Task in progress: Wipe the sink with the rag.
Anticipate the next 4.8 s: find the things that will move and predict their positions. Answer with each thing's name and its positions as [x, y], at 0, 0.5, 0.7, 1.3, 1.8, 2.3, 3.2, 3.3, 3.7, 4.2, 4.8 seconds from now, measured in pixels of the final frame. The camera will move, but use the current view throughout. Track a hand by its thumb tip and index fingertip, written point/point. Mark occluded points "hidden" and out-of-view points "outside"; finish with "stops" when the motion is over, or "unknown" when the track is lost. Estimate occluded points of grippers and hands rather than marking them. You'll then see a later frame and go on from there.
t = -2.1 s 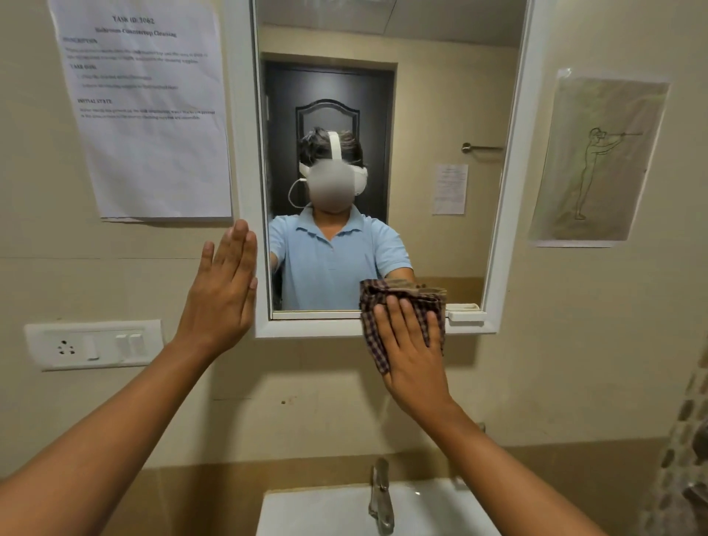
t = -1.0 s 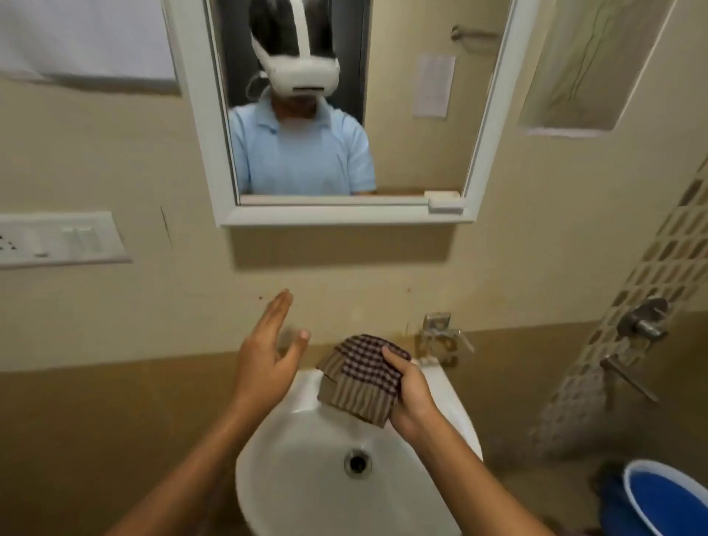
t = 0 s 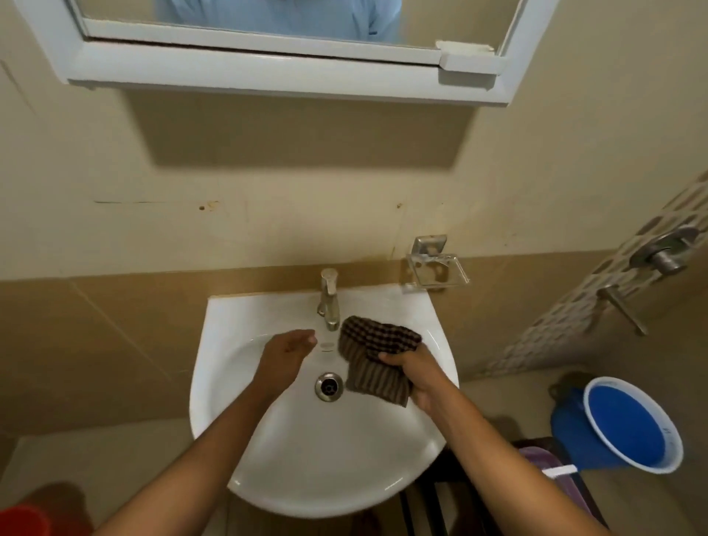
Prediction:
dark maroon checkered rag: [378, 358] [364, 310] [361, 314] [420, 314] [365, 307] [344, 328] [236, 326] [233, 320] [218, 347] [239, 461] [357, 482]
left hand: [315, 339]/[317, 333] [287, 337]/[261, 309] [280, 335]/[254, 311] [275, 334]/[255, 312] [245, 338]/[233, 319] [220, 345]/[220, 324] [202, 355]/[197, 334] [195, 362]/[195, 339] [168, 386]/[185, 373] [197, 422]/[200, 391] [211, 447]/[191, 417]
right hand: [377, 358]/[376, 338] [352, 331]/[342, 297] [342, 342]/[338, 313] [408, 318]/[419, 299] [342, 326]/[345, 298] [329, 351]/[324, 323] [209, 348]/[220, 317] [204, 340]/[214, 311] [190, 378]/[191, 347] [231, 499]/[204, 453] [347, 515]/[331, 479]

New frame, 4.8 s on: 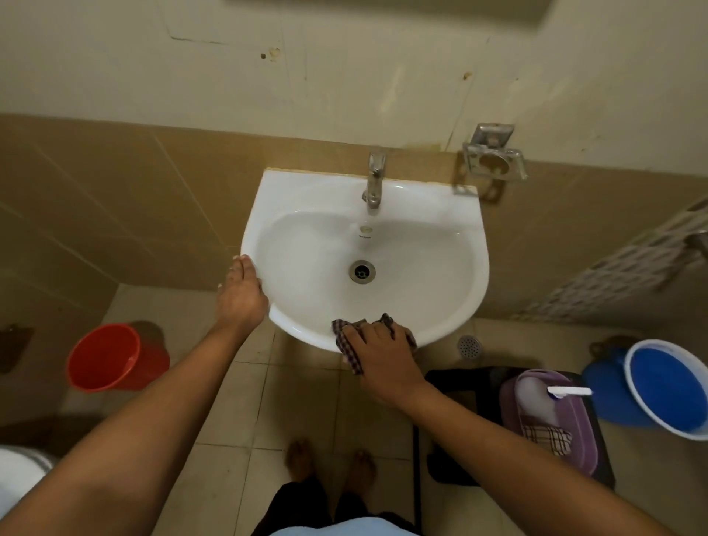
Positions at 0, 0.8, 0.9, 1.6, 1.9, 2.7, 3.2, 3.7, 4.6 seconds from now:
dark maroon checkered rag: [372, 337] [428, 318] [446, 301] [436, 217] [459, 250] [323, 291] [372, 281] [407, 264] [397, 235]
left hand: [255, 285]/[241, 260] [256, 280]/[253, 246] [255, 277]/[253, 242] [250, 274]/[250, 239] [253, 259]/[255, 225] [255, 266]/[257, 231] stops
right hand: [358, 359]/[350, 330] [390, 325]/[406, 326] [412, 314]/[420, 310] [425, 249]/[412, 220] [437, 277]/[435, 260] [296, 301]/[308, 281] [353, 295]/[357, 279] [373, 265]/[407, 249] [399, 225]/[414, 236]

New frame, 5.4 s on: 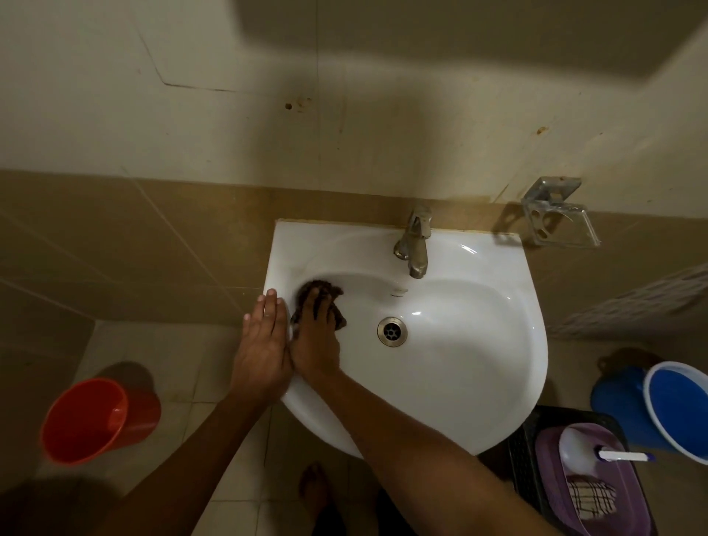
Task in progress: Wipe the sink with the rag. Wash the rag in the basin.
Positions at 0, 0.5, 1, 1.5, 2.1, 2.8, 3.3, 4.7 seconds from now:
dark maroon checkered rag: [317, 304] [394, 332] [323, 378] [413, 384] [584, 445] [686, 487] outside [576, 478]
cream plaid rag: [592, 497] [592, 497] [592, 497] [592, 497] [592, 497] [592, 497] [592, 497] [605, 490]
left hand: [281, 340]/[277, 300] [277, 345]/[277, 300] [277, 343]/[275, 299] [407, 347]/[424, 358] [605, 448]/[597, 419] [687, 479]/[692, 451] outside [594, 488]/[598, 478]
right hand: [291, 324]/[318, 291] [385, 364]/[382, 327] [324, 387]/[314, 361] [446, 368]/[411, 362] [622, 444]/[623, 430] outside outside [595, 475]/[597, 496]

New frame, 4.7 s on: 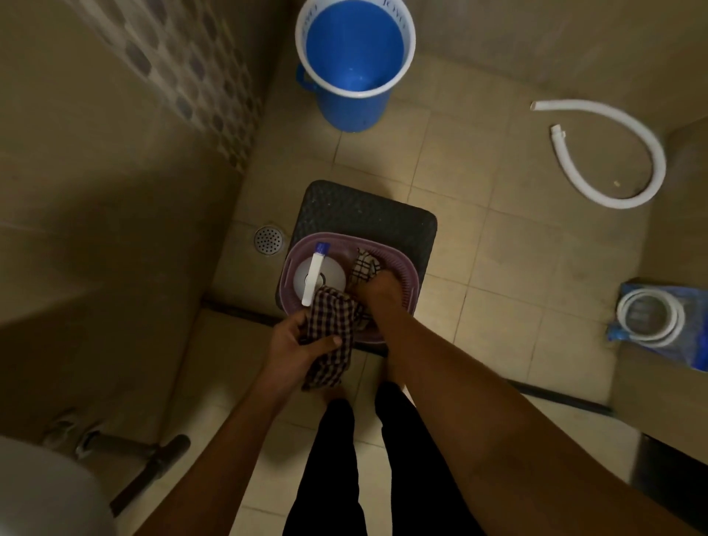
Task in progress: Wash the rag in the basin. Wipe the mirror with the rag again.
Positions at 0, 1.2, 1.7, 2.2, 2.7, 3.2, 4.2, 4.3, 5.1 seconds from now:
dark maroon checkered rag: [330, 335] [380, 286] [373, 281] [371, 294] [370, 309] [370, 309] hidden hidden hidden
cream plaid rag: [366, 271] [444, 326] [441, 323] [419, 335] outside hidden hidden hidden hidden
left hand: [336, 342]/[331, 320] [377, 294]/[366, 277] [387, 315]/[384, 271] [390, 312]/[395, 290] outside unknown
right hand: [349, 276]/[375, 269] [437, 318]/[450, 302] [433, 314]/[449, 297] [394, 326]/[408, 286] outside unknown

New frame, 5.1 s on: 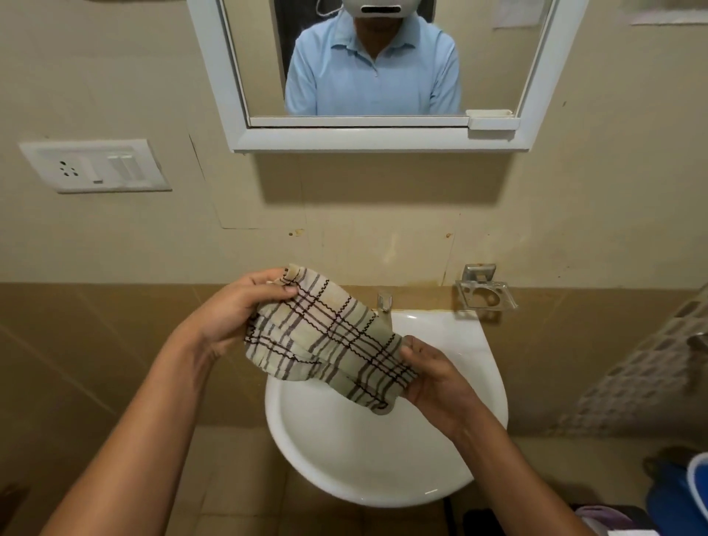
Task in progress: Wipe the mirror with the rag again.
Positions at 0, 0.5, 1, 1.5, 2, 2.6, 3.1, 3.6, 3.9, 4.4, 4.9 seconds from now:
cream plaid rag: [329, 338] [326, 352] [341, 359] [382, 315] [530, 30] outside outside outside outside outside outside
left hand: [302, 300]/[314, 286] [277, 309]/[296, 300] [315, 324]/[328, 316] [402, 294]/[404, 290] outside outside outside outside outside outside outside
right hand: [396, 343]/[385, 348] [376, 351]/[366, 342] [389, 332]/[368, 338] [394, 305]/[381, 299] outside outside outside unknown

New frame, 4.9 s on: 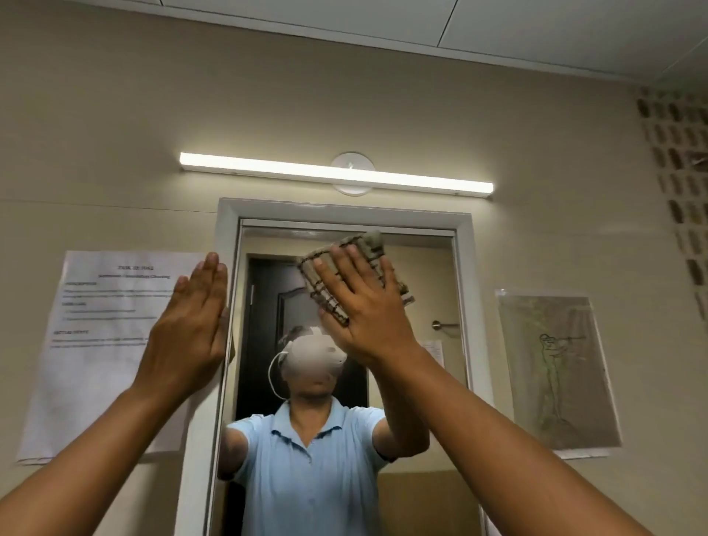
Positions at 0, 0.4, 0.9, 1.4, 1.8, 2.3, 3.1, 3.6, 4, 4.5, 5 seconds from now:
cream plaid rag: [353, 277] [429, 320] [304, 283] [279, 380] [283, 384] [418, 289] [424, 385] [309, 466] [417, 377] [443, 476] [273, 387]
left hand: [226, 310]/[222, 264] [225, 319]/[219, 272] [216, 338]/[216, 287] [206, 356]/[206, 305] [213, 364]/[213, 312] [203, 370]/[212, 311] [207, 403]/[213, 330] [203, 405]/[212, 341] [201, 432]/[210, 364] [220, 466]/[208, 408] [205, 504]/[200, 437]
right hand: [324, 307]/[323, 259] [392, 330]/[414, 284] [270, 316]/[275, 265] [238, 429]/[239, 367] [260, 429]/[240, 380] [382, 305]/[397, 262] [381, 399]/[405, 350] [281, 521]/[268, 458] [381, 399]/[394, 347] [390, 488]/[427, 439] [226, 422]/[245, 364]

